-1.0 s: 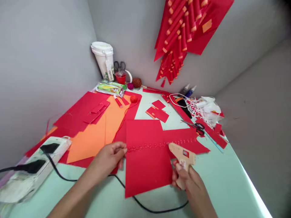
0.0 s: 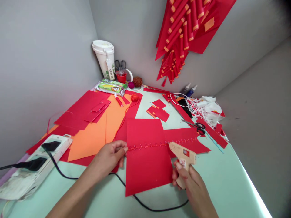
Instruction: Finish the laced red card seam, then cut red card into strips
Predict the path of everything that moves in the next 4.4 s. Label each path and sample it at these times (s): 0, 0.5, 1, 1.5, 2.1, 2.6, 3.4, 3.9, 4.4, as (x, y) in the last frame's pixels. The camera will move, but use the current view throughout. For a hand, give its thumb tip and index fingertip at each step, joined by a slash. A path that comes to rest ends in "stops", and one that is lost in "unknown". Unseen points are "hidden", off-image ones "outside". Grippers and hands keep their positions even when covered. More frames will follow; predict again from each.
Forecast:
peach hot glue gun: (183, 158) (184, 158) (183, 158) (184, 159) (185, 162) (184, 162) (182, 162) (195, 179) (169, 195)
right hand: (177, 163)/(175, 173) (177, 163)/(174, 174) (177, 161)/(174, 174) (177, 163)/(175, 173) (178, 165)/(177, 181) (178, 166)/(176, 180) (175, 168)/(175, 182) (198, 185)/(177, 181) (169, 202)/(154, 198)

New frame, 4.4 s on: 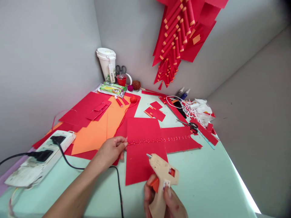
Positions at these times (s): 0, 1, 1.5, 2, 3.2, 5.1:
peach hot glue gun: (163, 177) (142, 145) (106, 111) (107, 114) (106, 117) (106, 117)
thin red string: (127, 143) (122, 147) hidden hidden (117, 149) (117, 149)
left hand: (130, 142)/(128, 147) (113, 148)/(119, 141) (92, 181)/(97, 166) (56, 189)/(60, 174) (102, 170)/(109, 161) unknown
right hand: (164, 185)/(150, 185) (127, 166)/(123, 154) (89, 117)/(97, 120) (94, 118)/(96, 121) (124, 127)/(123, 126) (200, 130)/(197, 131)

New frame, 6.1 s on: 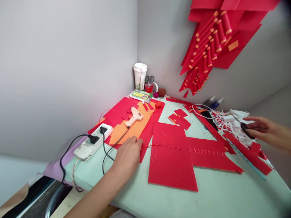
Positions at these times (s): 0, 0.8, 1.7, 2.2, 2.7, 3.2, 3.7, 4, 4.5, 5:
black-handled scissors: (203, 139) (161, 140) (153, 137) (155, 135) (157, 136) (154, 136) (151, 136) stops
thin red string: (144, 148) (143, 147) (145, 146) (147, 146) (143, 141) stops
left hand: (135, 147)/(140, 150) (135, 146)/(139, 150) (136, 147)/(141, 150) (141, 143)/(140, 147) (137, 136)/(138, 138) stops

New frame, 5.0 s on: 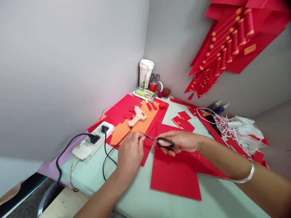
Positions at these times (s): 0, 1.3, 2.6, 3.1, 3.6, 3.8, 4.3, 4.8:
black-handled scissors: (157, 140) (160, 142) (178, 117) (189, 121) stops
thin red string: (146, 144) (145, 145) (145, 145) (154, 146) (158, 143) (157, 143) (158, 145) (154, 147)
left hand: (141, 137)/(143, 141) (142, 135)/(143, 141) (141, 133)/(141, 137) (152, 140)/(153, 143) (155, 143)/(155, 146) (155, 143)/(155, 146) (154, 143)/(155, 144) (150, 143)/(152, 143)
right hand: (159, 144)/(158, 147) (167, 144)/(162, 149) (182, 124)/(178, 121) (190, 122)/(187, 120) (164, 144)/(161, 144) (163, 143)/(163, 145) (164, 145)/(165, 148) (164, 143)/(163, 144)

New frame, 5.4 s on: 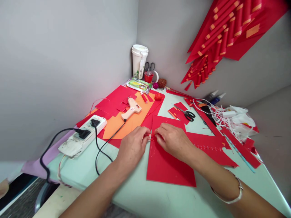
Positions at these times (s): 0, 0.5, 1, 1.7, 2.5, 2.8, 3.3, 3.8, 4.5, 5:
black-handled scissors: (186, 113) (186, 113) (186, 113) (186, 113) (185, 112) (193, 108) (193, 139) (183, 149) (174, 153) (174, 153)
right hand: (158, 135)/(157, 137) (157, 137)/(156, 138) (159, 138)/(159, 141) (160, 139)/(160, 143) (190, 117)/(186, 113) (195, 115)/(193, 108) (195, 147)/(190, 142) (185, 154)/(185, 151) (177, 157)/(174, 152) (177, 156)/(173, 152)

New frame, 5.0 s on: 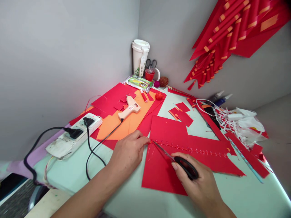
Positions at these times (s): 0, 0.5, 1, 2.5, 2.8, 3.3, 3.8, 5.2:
black-handled scissors: (173, 159) (173, 158) (177, 157) stops
right hand: (177, 163)/(172, 158) (177, 163)/(172, 158) (180, 157)/(177, 156) (177, 159)/(175, 156) (179, 158)/(177, 156) (180, 157)/(178, 154) (177, 158)/(174, 156) (180, 157)/(177, 155)

